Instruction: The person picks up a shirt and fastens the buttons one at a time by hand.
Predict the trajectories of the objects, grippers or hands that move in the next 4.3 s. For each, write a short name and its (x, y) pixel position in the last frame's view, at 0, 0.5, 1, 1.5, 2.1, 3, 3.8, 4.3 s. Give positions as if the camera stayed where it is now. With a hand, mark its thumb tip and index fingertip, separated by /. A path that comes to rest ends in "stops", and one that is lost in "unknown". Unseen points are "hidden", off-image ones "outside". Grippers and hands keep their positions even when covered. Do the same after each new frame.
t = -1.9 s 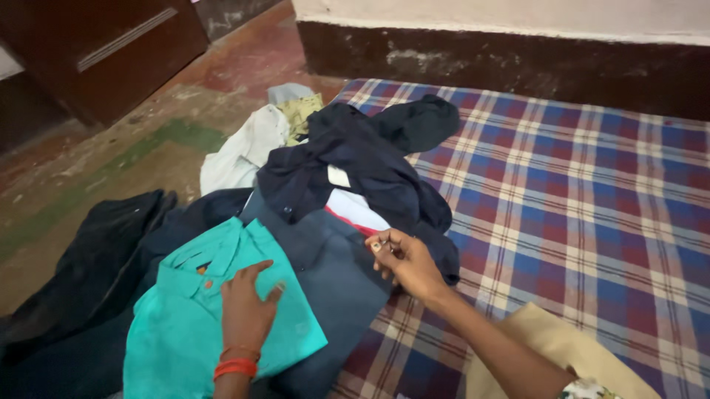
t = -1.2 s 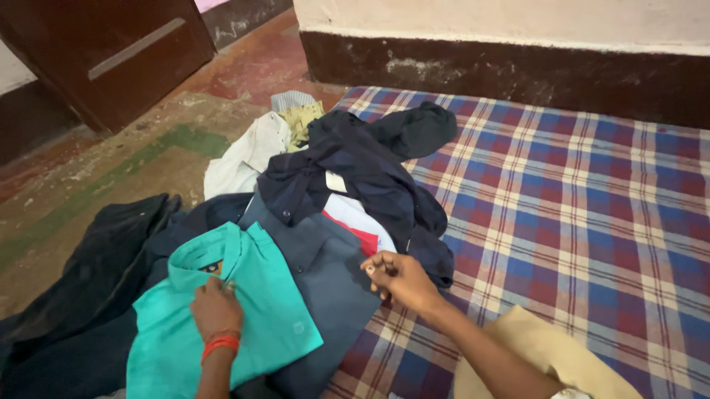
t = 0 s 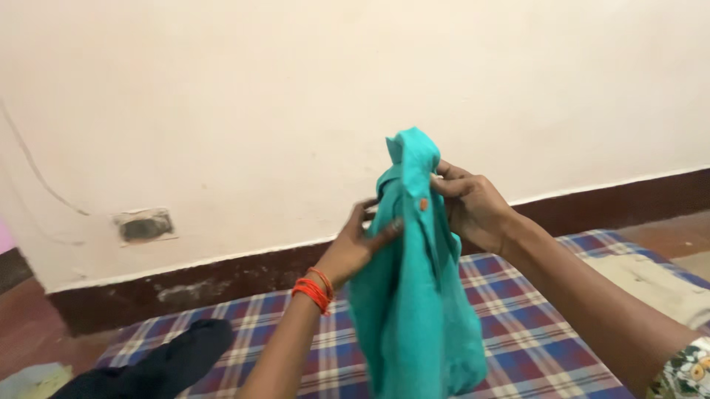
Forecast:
turquoise button-up shirt: (417, 283) (421, 305) (449, 294) (461, 307) (443, 321) (421, 316) (438, 318) (437, 297)
left hand: (399, 225)/(377, 200) (385, 223)/(387, 218) (393, 256)/(418, 214) (444, 251)/(425, 220) (418, 215)/(413, 227) (403, 268)/(393, 236) (334, 262)/(353, 246) (288, 215)/(296, 198)
right hand: (434, 174)/(412, 160) (446, 200)/(430, 158) (472, 146)/(460, 139) (454, 149)/(445, 147) (449, 184)/(432, 198) (450, 231)/(451, 206) (510, 222)/(493, 219) (520, 214)/(518, 170)

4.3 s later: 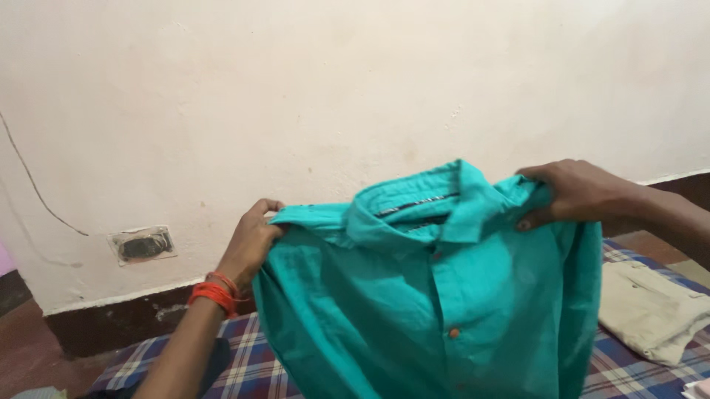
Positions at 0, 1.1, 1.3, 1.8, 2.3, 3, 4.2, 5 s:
turquoise button-up shirt: (433, 310) (445, 266) (444, 256) (417, 246) (444, 352) outside outside outside
left hand: (281, 229)/(289, 212) (209, 148)/(221, 148) (182, 129)/(201, 135) (159, 128)/(166, 148) (274, 323)/(270, 330) outside/(331, 397) outside/(381, 398) outside
right hand: (512, 225)/(509, 183) (561, 101)/(548, 102) (575, 76)/(572, 83) (593, 35)/(576, 31) (540, 250)/(536, 231) outside/(520, 396) outside outside

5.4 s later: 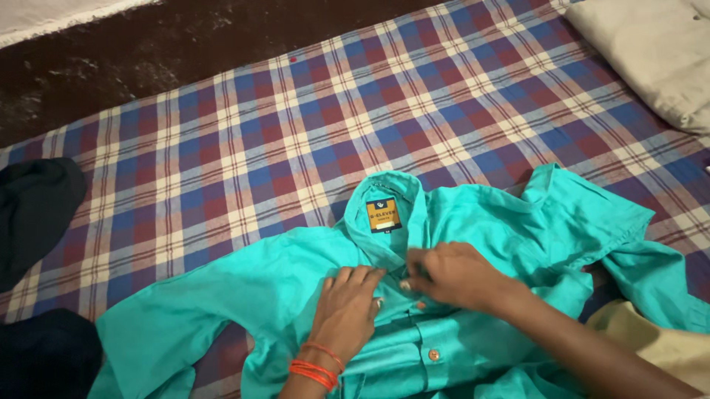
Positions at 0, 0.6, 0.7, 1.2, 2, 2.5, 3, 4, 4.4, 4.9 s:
left hand: (377, 305)/(383, 272) (383, 285)/(382, 238) (385, 276)/(376, 236) (390, 266)/(368, 249) (382, 252)/(369, 251) (377, 251)/(369, 247) (380, 247)/(372, 255) (380, 251)/(370, 249) (375, 255)/(371, 255) (389, 263)/(376, 257)
right hand: (406, 287)/(419, 273) (390, 272)/(398, 253) (387, 270)/(395, 248) (391, 247)/(389, 248) (403, 244)/(399, 238) (392, 246)/(390, 247) (391, 249)/(393, 243) (391, 246)/(390, 242) (388, 256)/(382, 245) (395, 254)/(387, 248)

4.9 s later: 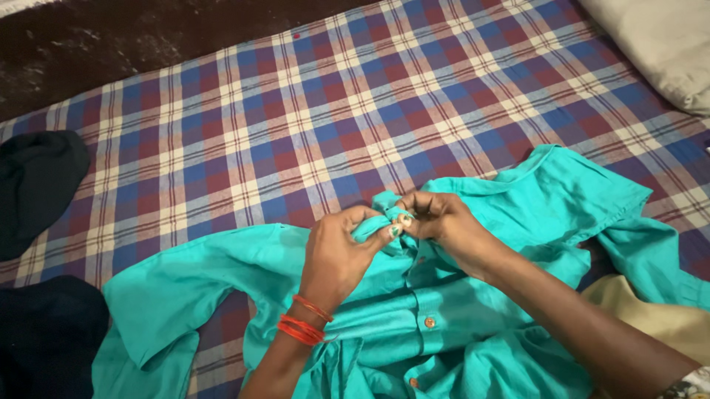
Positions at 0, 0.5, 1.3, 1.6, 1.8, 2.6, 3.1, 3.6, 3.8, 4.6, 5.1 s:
turquoise button-up shirt: (415, 297) (416, 294) (415, 289) (421, 282) (421, 282) (420, 287) stops
left hand: (397, 231)/(384, 226) (392, 243)/(383, 233) (382, 216)/(383, 204) (327, 194)/(321, 197) (327, 194)/(317, 187) (405, 237)/(382, 222) (396, 224)/(389, 216) (407, 228)/(386, 216) (399, 226)/(383, 221) (401, 223)/(395, 218) (384, 218)/(371, 218)
right hand: (403, 224)/(395, 218) (390, 231)/(394, 229) (428, 176)/(424, 192) (488, 138)/(487, 157) (485, 139)/(482, 160) (475, 140)/(464, 157) (395, 214)/(402, 226) (405, 195)/(410, 214) (400, 196)/(406, 216) (409, 209)/(410, 201) (399, 214)/(405, 223)

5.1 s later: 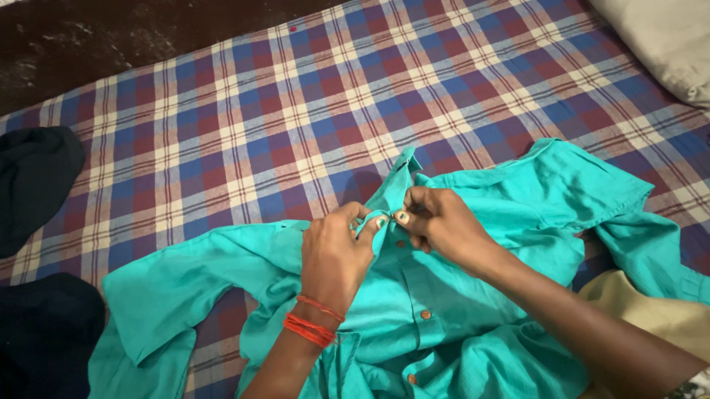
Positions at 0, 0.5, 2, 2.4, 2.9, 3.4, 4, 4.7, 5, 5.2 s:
left hand: (382, 219)/(369, 219) (393, 213)/(378, 212) (323, 192)/(315, 195) (390, 241)/(375, 226) (390, 238)/(375, 236) (395, 235)/(374, 233) (399, 228)/(377, 235) (388, 225)/(369, 223) (382, 221)/(367, 221) (386, 220)/(373, 224)
right hand: (396, 214)/(403, 224) (394, 213)/(396, 216) (474, 139)/(466, 154) (456, 145)/(447, 159) (379, 230)/(421, 240) (389, 218)/(416, 223) (391, 209)/(410, 223) (396, 209)/(410, 231) (396, 211)/(403, 227) (397, 211)/(401, 225)

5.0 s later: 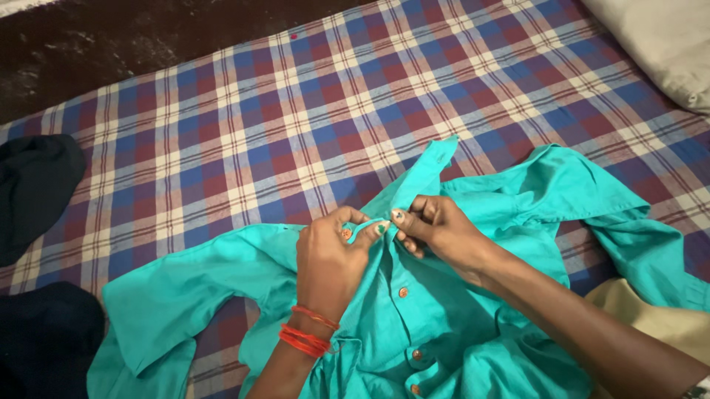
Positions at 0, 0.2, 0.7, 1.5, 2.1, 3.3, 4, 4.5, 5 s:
left hand: (380, 226)/(364, 226) (383, 225)/(371, 229) (380, 225)/(372, 221) (388, 233)/(376, 225) (382, 228)/(369, 230) (381, 227)/(372, 220) (379, 234)/(368, 222) (383, 238)/(376, 226) (388, 235)/(382, 226)
right hand: (393, 216)/(400, 232) (394, 216)/(398, 230) (394, 214)/(396, 227) (387, 221)/(388, 228) (396, 213)/(388, 216) (394, 216)/(392, 211) (391, 222)/(388, 219) (395, 223)/(394, 216) (400, 221)/(397, 229)

